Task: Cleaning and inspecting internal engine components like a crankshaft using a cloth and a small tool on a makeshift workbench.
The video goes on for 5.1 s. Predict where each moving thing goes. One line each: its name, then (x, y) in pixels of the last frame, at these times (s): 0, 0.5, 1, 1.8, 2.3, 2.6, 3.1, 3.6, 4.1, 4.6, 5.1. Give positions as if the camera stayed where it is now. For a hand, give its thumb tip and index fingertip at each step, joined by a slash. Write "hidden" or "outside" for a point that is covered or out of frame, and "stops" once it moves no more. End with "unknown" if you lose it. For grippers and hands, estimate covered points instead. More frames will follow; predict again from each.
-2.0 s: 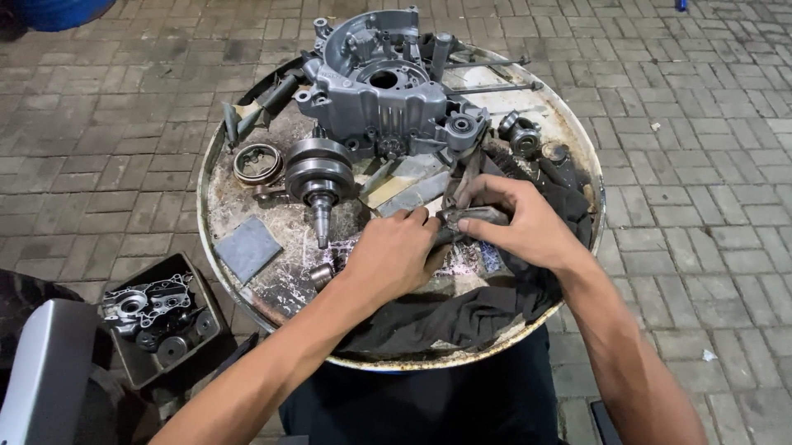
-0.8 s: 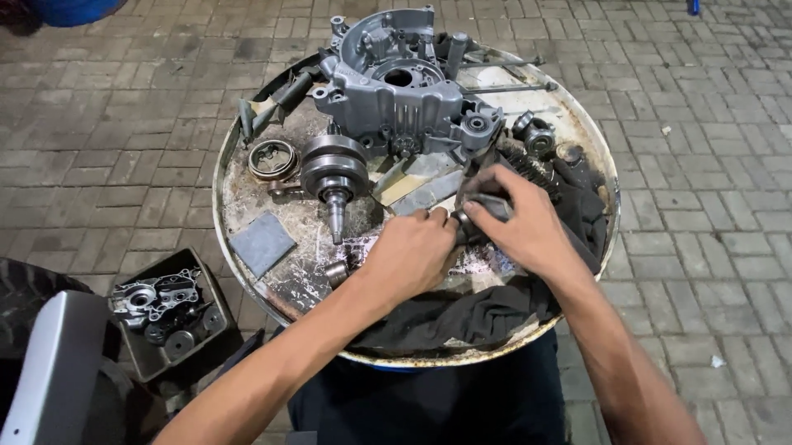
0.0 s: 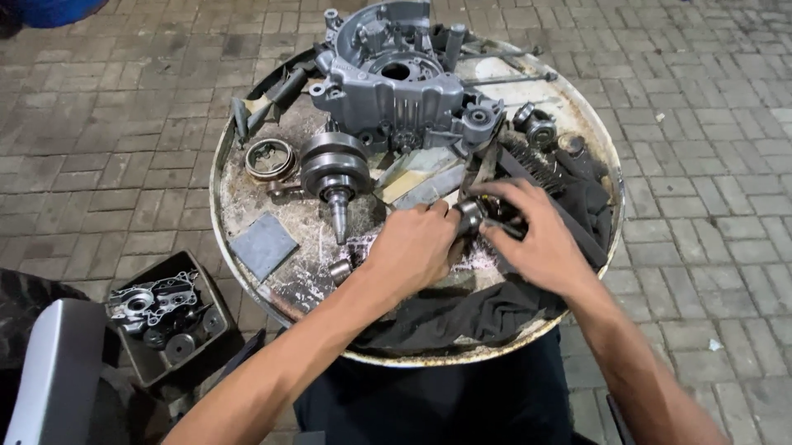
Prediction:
folded dark gray sandpaper: (504, 229) (503, 240) (501, 216) (503, 220) (509, 227) (506, 217) (511, 229) (509, 225) (533, 210) (506, 232) (508, 232)
left hand: (451, 242)/(441, 230) (451, 247)/(441, 228) (453, 245)/(445, 227) (448, 242)/(443, 236) (450, 245)/(447, 236) (452, 246)/(448, 238) (449, 255)/(455, 236) (447, 253)/(453, 238) (459, 253)/(452, 234) stops
right hand: (480, 232)/(474, 191) (483, 224)/(473, 189) (478, 212)/(478, 195) (481, 219)/(482, 195) (486, 227)/(483, 200) (484, 211)/(485, 194) (494, 226)/(490, 206) (489, 219)/(486, 204) (518, 193)/(512, 189) (492, 229)/(496, 200) (487, 227)/(486, 215)

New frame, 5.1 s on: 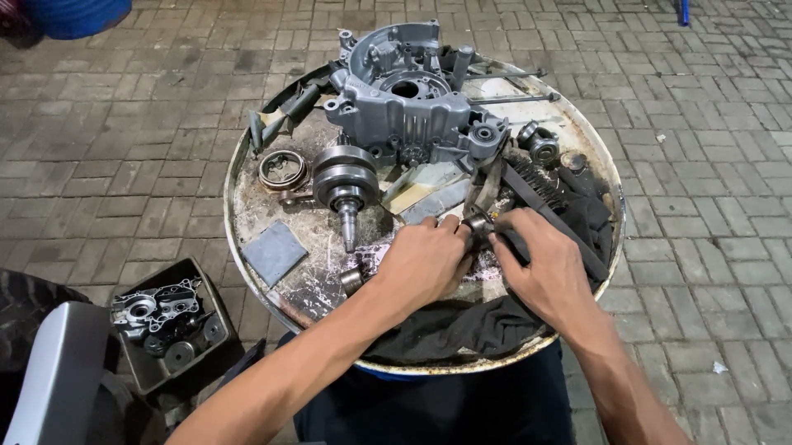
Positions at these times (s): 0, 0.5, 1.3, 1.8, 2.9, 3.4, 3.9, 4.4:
folded dark gray sandpaper: (514, 244) (515, 244) (507, 248) (495, 244) (503, 260) (510, 266) (509, 267) (500, 253)
right hand: (492, 238)/(492, 226) (497, 234)/(495, 221) (495, 244)/(490, 229) (510, 253)/(480, 230) (508, 273)/(486, 245) (514, 281)/(491, 249) (513, 279)/(493, 252) (514, 274)/(486, 229)

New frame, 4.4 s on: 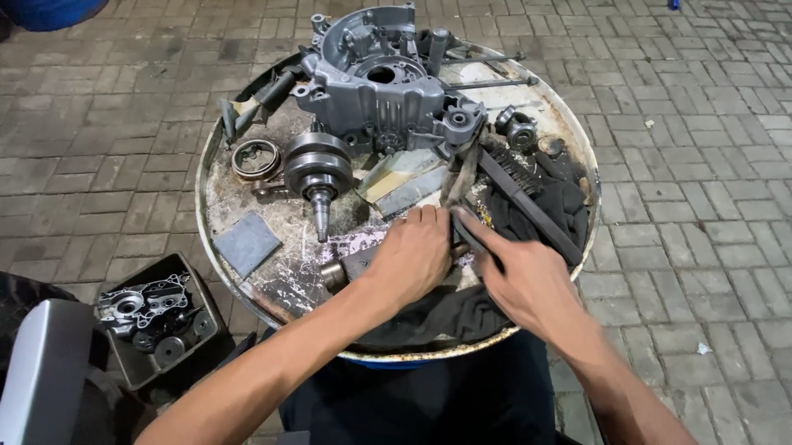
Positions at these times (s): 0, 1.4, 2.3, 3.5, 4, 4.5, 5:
folded dark gray sandpaper: (473, 239) (474, 247) (480, 253) (481, 252) (476, 241) (485, 259) (503, 241)
left hand: (441, 249)/(432, 227) (444, 256)/(433, 231) (433, 250)/(434, 230) (451, 238)/(431, 218) (469, 254)/(426, 222) (453, 249)/(431, 228) (455, 246)/(432, 226)
right hand: (487, 259)/(459, 215) (459, 269)/(459, 228) (470, 267)/(470, 239) (489, 268)/(473, 219) (482, 262)/(468, 212) (481, 269)/(493, 286) (526, 233)/(495, 229)

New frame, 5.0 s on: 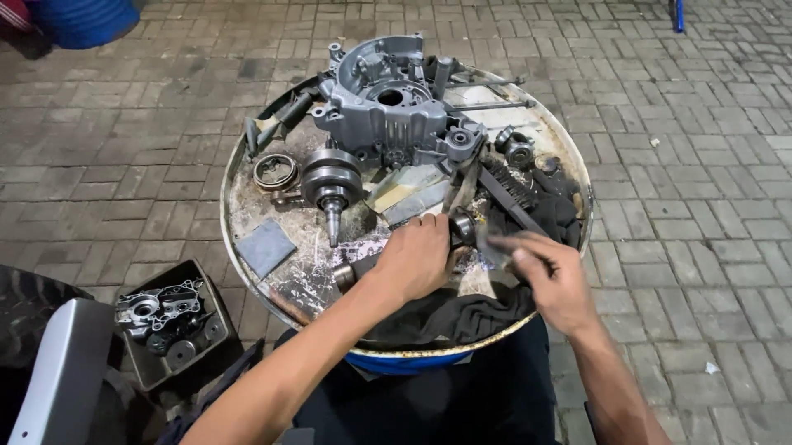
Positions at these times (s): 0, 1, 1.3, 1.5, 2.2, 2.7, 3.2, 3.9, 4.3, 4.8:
folded dark gray sandpaper: (497, 250) (485, 248) (484, 248) (480, 243) (489, 251) (488, 251) (479, 255) (468, 252) (465, 250) (481, 267)
right hand: (517, 243)/(490, 239) (471, 248)/(469, 229) (470, 238)/(463, 225) (470, 240)/(460, 222) (472, 243)/(467, 237) (474, 252)/(465, 237) (477, 270)/(466, 245) (460, 270)/(454, 230) (456, 264)/(451, 226) (474, 271)/(471, 255)

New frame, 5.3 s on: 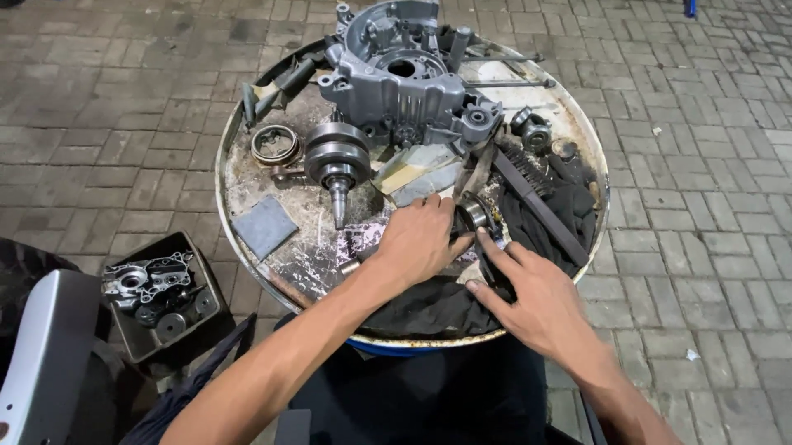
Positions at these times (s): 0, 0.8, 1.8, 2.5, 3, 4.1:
folded dark gray sandpaper: (494, 267) (479, 234) (484, 249) (475, 235) (484, 253) (481, 236)
left hand: (471, 238)/(443, 215) (450, 242)/(440, 225) (460, 243)/(440, 219) (453, 237)/(447, 200) (474, 242)/(445, 205) (467, 246)/(450, 204)
right hand: (476, 285)/(481, 238) (458, 260)/(463, 207) (470, 286)/(476, 221) (450, 269)/(476, 200) (468, 280)/(480, 215) (461, 266)/(476, 199)

